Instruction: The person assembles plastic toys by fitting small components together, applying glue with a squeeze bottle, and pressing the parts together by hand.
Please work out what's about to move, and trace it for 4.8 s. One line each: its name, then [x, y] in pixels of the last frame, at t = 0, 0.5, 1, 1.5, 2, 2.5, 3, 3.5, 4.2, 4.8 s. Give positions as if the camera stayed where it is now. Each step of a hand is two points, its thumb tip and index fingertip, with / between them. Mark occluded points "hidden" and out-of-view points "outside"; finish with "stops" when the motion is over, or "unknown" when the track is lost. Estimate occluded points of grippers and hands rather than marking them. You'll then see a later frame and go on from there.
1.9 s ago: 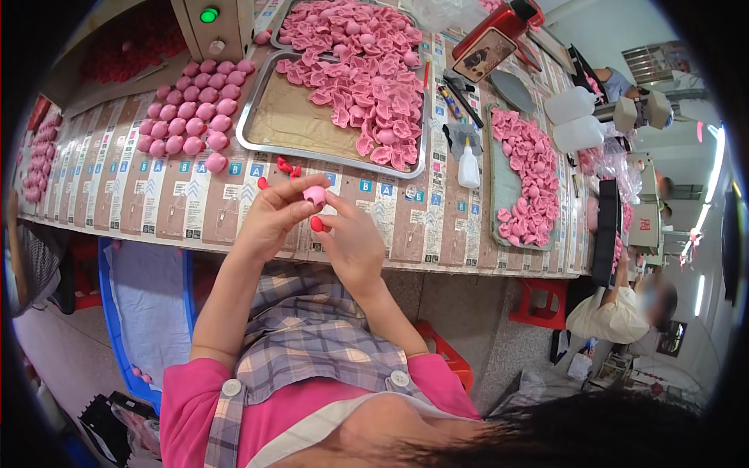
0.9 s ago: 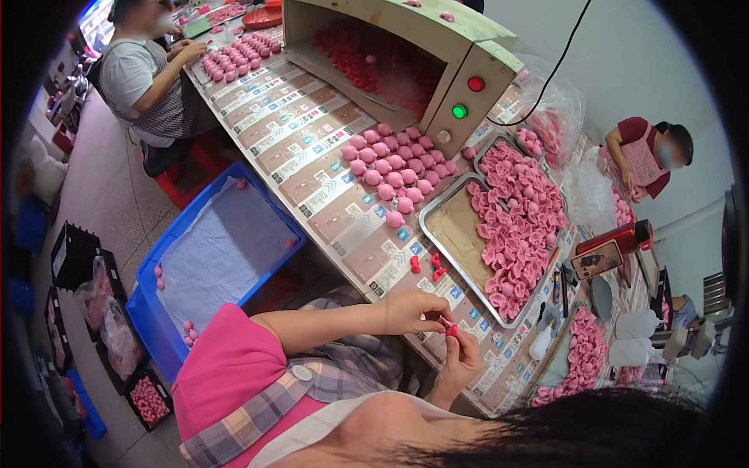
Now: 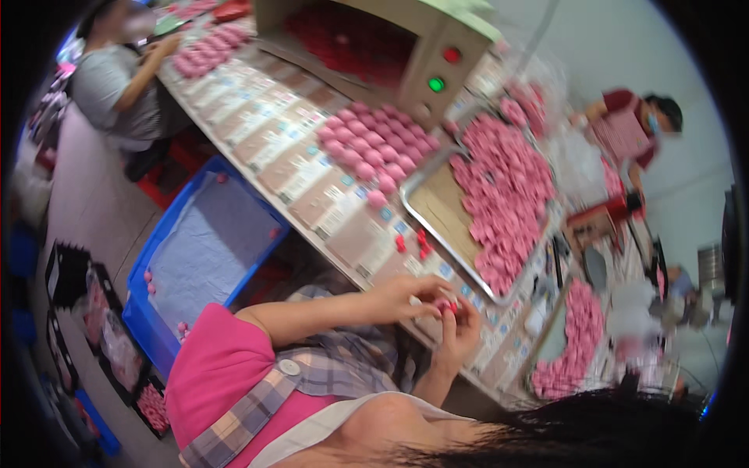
pink plastic half shell: [442, 304] [427, 301] [423, 300] [425, 304] [425, 300] [424, 288] [425, 289] [431, 301] stops
small red plastic piece: [452, 308] [435, 307] [435, 305] [435, 307] [428, 308] [417, 295] [417, 297] [422, 308] stops
white glue squeeze bottle: [536, 318] [536, 318] [536, 318] [536, 318] [536, 318] [536, 318] [530, 303] [521, 339] [477, 333] [476, 332]
left hand: [439, 308]/[449, 294] [427, 298]/[436, 289] [423, 307]/[429, 304] [424, 310]/[425, 301] [424, 303]/[430, 295] [420, 300]/[430, 281] [421, 301]/[431, 278] [423, 314]/[437, 292] [427, 318]/[442, 299] [429, 317]/[442, 296]
right hand: [445, 308]/[455, 297] [426, 317]/[441, 298] [428, 313]/[438, 304] [447, 315]/[435, 309] [425, 313]/[437, 305] [427, 315]/[440, 302] [524, 302]/[531, 315] [521, 345]/[538, 333] [459, 334]/[486, 326] [454, 332]/[484, 325]

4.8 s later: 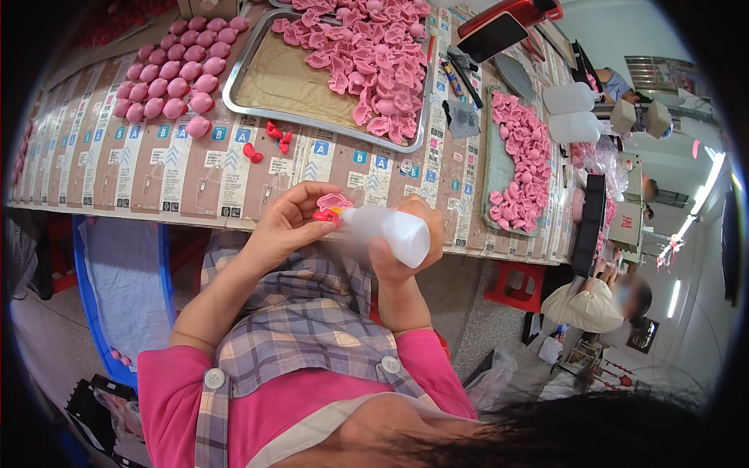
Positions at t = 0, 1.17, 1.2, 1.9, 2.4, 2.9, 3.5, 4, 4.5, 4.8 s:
pink plastic half shell: [334, 202] [327, 201] [327, 201] [325, 198] [316, 189] [310, 180] [325, 188] [303, 187] [306, 189] [317, 197]
small red plastic piece: [325, 215] [324, 215] [324, 214] [321, 212] [312, 205] [307, 195] [320, 202] [298, 200] [300, 203] [309, 209]
white glue squeeze bottle: [391, 232] [418, 227] [418, 227] [401, 242] [472, 154] stops
pink plastic half shell: hidden hidden hidden hidden hidden hidden [402, 199] [359, 189] [361, 186] [358, 183]
left hand: [334, 224]/[338, 189] [328, 224]/[328, 188] [328, 224]/[328, 188] [328, 220]/[325, 186] [318, 212]/[317, 178] [313, 202]/[311, 168] [325, 208]/[326, 173] [306, 205]/[304, 171] [307, 207]/[306, 172] [313, 215]/[319, 178]
right hand: [364, 240]/[402, 210] [396, 233]/[424, 208] [394, 232]/[424, 208] [372, 244]/[410, 220] [475, 149]/[483, 147] [510, 145]/[517, 141] [410, 202]/[410, 185] [360, 197]/[375, 171] [362, 194]/[372, 180] [360, 193]/[368, 178]

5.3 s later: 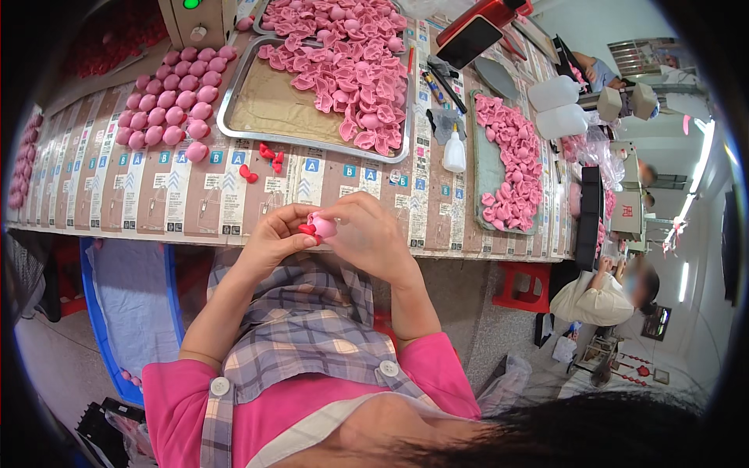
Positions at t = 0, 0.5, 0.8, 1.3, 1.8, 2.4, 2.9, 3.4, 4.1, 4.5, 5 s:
pink plastic half shell: [315, 220] [313, 230] [313, 235] [311, 243] [307, 240] [310, 246] [312, 249] [310, 244] [317, 237] stops
small red plastic piece: [308, 229] [304, 229] [298, 226] [297, 229] [299, 229] [301, 230] [300, 232] [302, 232] [306, 233] [335, 223] [334, 228]
pink plastic half shell: [324, 226] [318, 225] [314, 227] [313, 235] [310, 236] [313, 243] [316, 247] [313, 241] [320, 234] [327, 229] [321, 233]
left hand: [313, 238]/[320, 208] [315, 240]/[322, 210] [316, 245]/[317, 201] [306, 250]/[320, 196] [292, 235]/[327, 199] [313, 244]/[323, 194] [308, 245]/[329, 201] [298, 228]/[337, 209] [327, 250]/[318, 187] [334, 259]/[326, 199] [314, 242]/[331, 213]
right hand: [332, 237]/[329, 213] [327, 241]/[323, 216] [321, 246]/[330, 203] [302, 261]/[304, 223] [301, 259]/[309, 223] [312, 258]/[314, 233] [312, 258]/[312, 236] [307, 256]/[312, 229] [317, 254]/[319, 228] [336, 240]/[341, 211] [327, 241]/[320, 213]

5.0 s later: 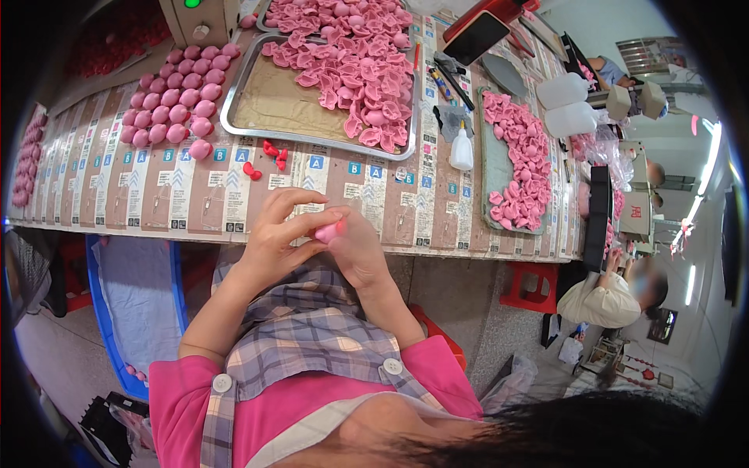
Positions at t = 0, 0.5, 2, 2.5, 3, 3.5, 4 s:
pink plastic half shell: [326, 235] [193, 161] [176, 153] stops
small red plastic piece: [339, 227] [201, 150] hidden hidden hidden hidden hidden
pink plastic half shell: [326, 232] [192, 159] [176, 151] stops
small red plastic piece: [252, 171] [252, 171] hidden [325, 199] [313, 220] [322, 223] [324, 209]
pink plastic half shell: hidden hidden [301, 95] [301, 143] [303, 199] [314, 218] [311, 212]
left hand: [320, 241]/[337, 213] [202, 172]/[195, 148] [305, 106]/[300, 97] [318, 215]/[318, 208] [302, 209]/[309, 199] [311, 226]/[319, 208] [311, 218]/[313, 204]
right hand: [333, 241]/[326, 212] [354, 210]/[343, 184] [308, 194]/[313, 186] [328, 205]/[332, 195] [326, 223]/[323, 212] [331, 225]/[333, 214] [327, 214]/[329, 200]

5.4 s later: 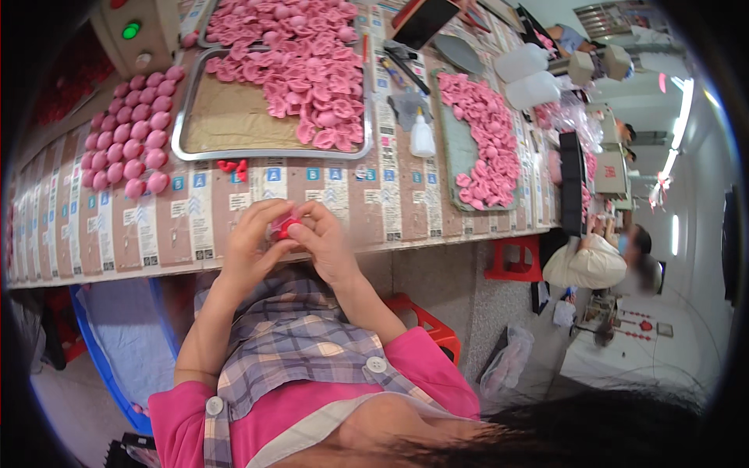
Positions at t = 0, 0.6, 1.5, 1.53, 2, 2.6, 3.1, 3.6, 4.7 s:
white glue squeeze bottle: [421, 137] [423, 135] [364, 242] [360, 243] [341, 240] [349, 244] [350, 232] [371, 236] [435, 139]
small red plastic piece: [287, 228] [271, 228] [291, 238] [292, 239] [294, 241] [293, 240] [293, 241] [290, 239] [280, 235]
pink plastic half shell: [279, 225] [270, 214] [296, 224] [298, 224] [298, 227] [297, 226] [296, 229] [292, 225] [281, 221]
left hand: [289, 238]/[288, 203] [274, 234]/[269, 200] [297, 245]/[296, 209] [298, 246]/[298, 211] [301, 251]/[303, 213] [300, 250]/[301, 215] [301, 251]/[300, 216] [295, 246]/[291, 212] [286, 242]/[279, 207]
right hand: [295, 223]/[297, 212] [416, 136]/[432, 145] [357, 260]/[376, 216] [350, 260]/[368, 218] [322, 254]/[348, 220] [330, 254]/[353, 222] [330, 242]/[357, 213] [356, 245]/[376, 216] [433, 136]/[442, 139]

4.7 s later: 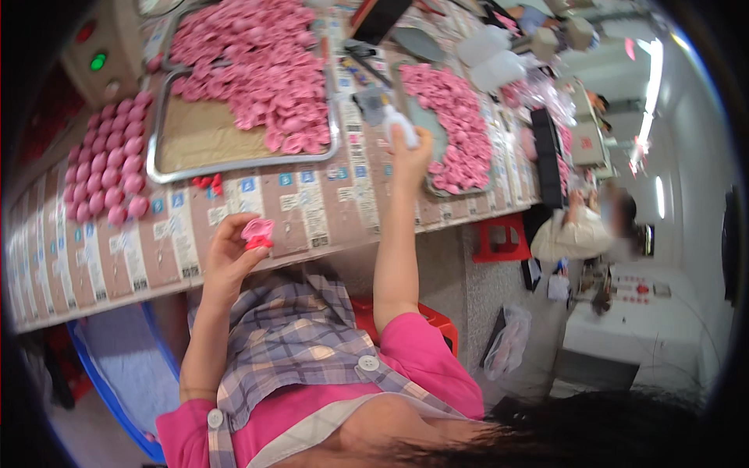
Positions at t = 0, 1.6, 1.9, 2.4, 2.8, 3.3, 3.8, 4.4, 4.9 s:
small red plastic piece: [259, 243] [240, 223] [241, 240] [255, 249] [267, 254] [257, 250] [253, 253] [254, 258] [255, 262]
pink plastic half shell: [258, 229] [239, 209] [240, 226] [258, 234] [269, 242] [268, 248] [271, 261] [264, 270] [268, 276]
pink plastic half shell: hidden hidden [364, 189] [333, 190] [284, 240] [268, 243] [269, 253] [265, 265] [270, 274]
left hand: [265, 249]/[254, 216] [243, 227]/[235, 198] [246, 243]/[235, 211] [260, 252]/[253, 217] [273, 261]/[271, 227] [274, 261]/[270, 226] [269, 270]/[261, 215] [249, 267]/[273, 219] [265, 276]/[278, 221]
right hand: [398, 126]/[408, 128] [426, 166]/[429, 158] [371, 185]/[370, 171] [337, 202]/[344, 182] [294, 254]/[290, 224] [281, 255]/[274, 229] [264, 281]/[255, 244] [260, 287]/[257, 255] [270, 287]/[261, 265]

